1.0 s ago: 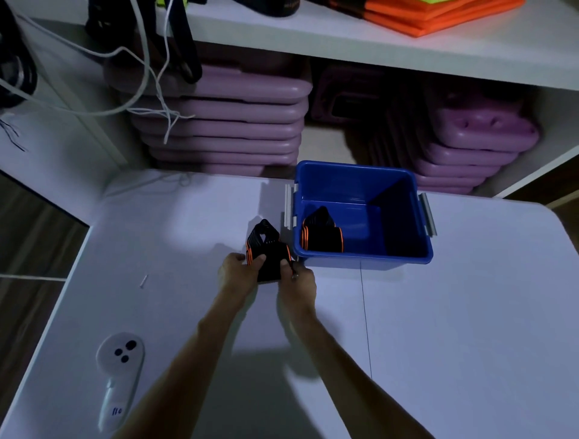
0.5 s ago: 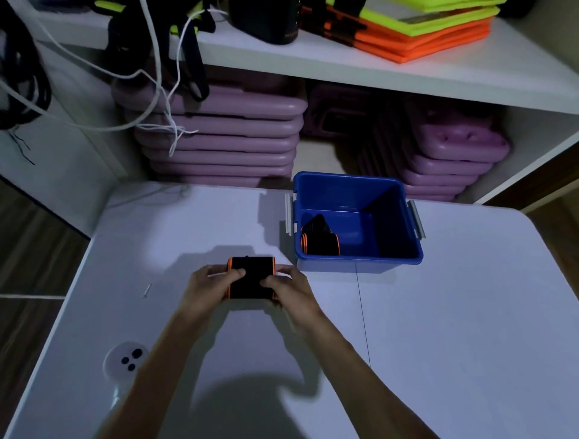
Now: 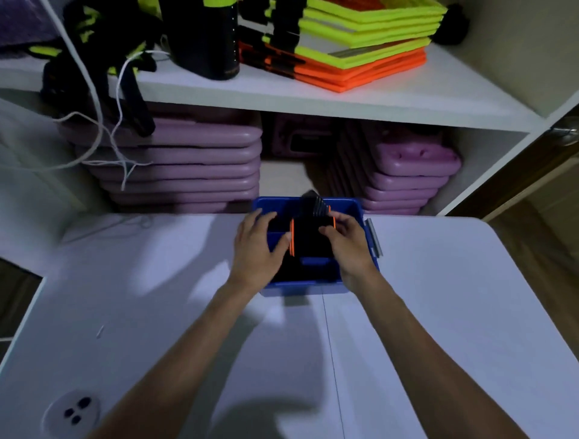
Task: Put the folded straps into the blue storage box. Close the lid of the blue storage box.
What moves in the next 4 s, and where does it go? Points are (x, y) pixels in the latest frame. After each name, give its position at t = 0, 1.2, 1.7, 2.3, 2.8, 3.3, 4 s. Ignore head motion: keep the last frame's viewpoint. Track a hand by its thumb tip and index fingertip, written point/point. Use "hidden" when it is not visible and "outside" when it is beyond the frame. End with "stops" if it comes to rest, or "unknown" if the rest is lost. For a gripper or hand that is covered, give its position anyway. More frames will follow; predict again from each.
folded black strap with orange edges: (312, 236) (338, 271) hidden hidden hidden hidden hidden
blue box lid with black handle: hidden hidden hidden hidden hidden (326, 233) (311, 240)
left hand: (287, 235)/(275, 217) (366, 134)/(350, 94) unknown
right hand: (322, 228)/(325, 215) (381, 155)/(397, 133) unknown

